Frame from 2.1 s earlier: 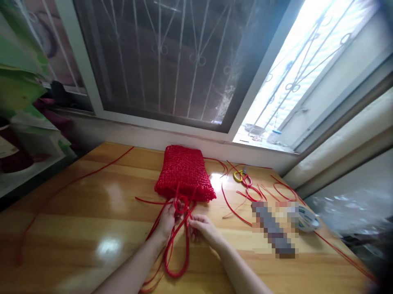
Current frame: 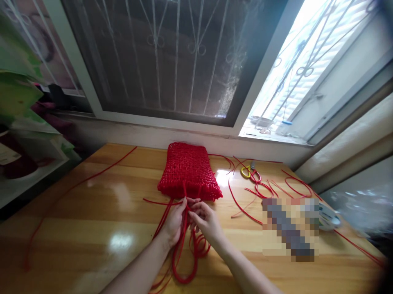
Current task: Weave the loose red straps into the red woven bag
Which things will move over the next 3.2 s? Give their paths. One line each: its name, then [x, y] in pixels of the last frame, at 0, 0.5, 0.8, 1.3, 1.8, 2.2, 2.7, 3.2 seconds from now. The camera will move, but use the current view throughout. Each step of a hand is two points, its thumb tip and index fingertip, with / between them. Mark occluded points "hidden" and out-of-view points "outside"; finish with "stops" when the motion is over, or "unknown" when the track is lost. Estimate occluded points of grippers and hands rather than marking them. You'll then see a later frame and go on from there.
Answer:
coiled red strap: [200, 241] [198, 242] [204, 245] [198, 247] [198, 248] [198, 247] [192, 243] [193, 243]
right hand: [190, 212]/[194, 212] [191, 215]/[193, 216] [194, 212]/[195, 217] [192, 213]/[192, 219] [193, 214]/[192, 218] [192, 213]/[192, 218] [191, 208]/[187, 204] [192, 215]/[190, 219]

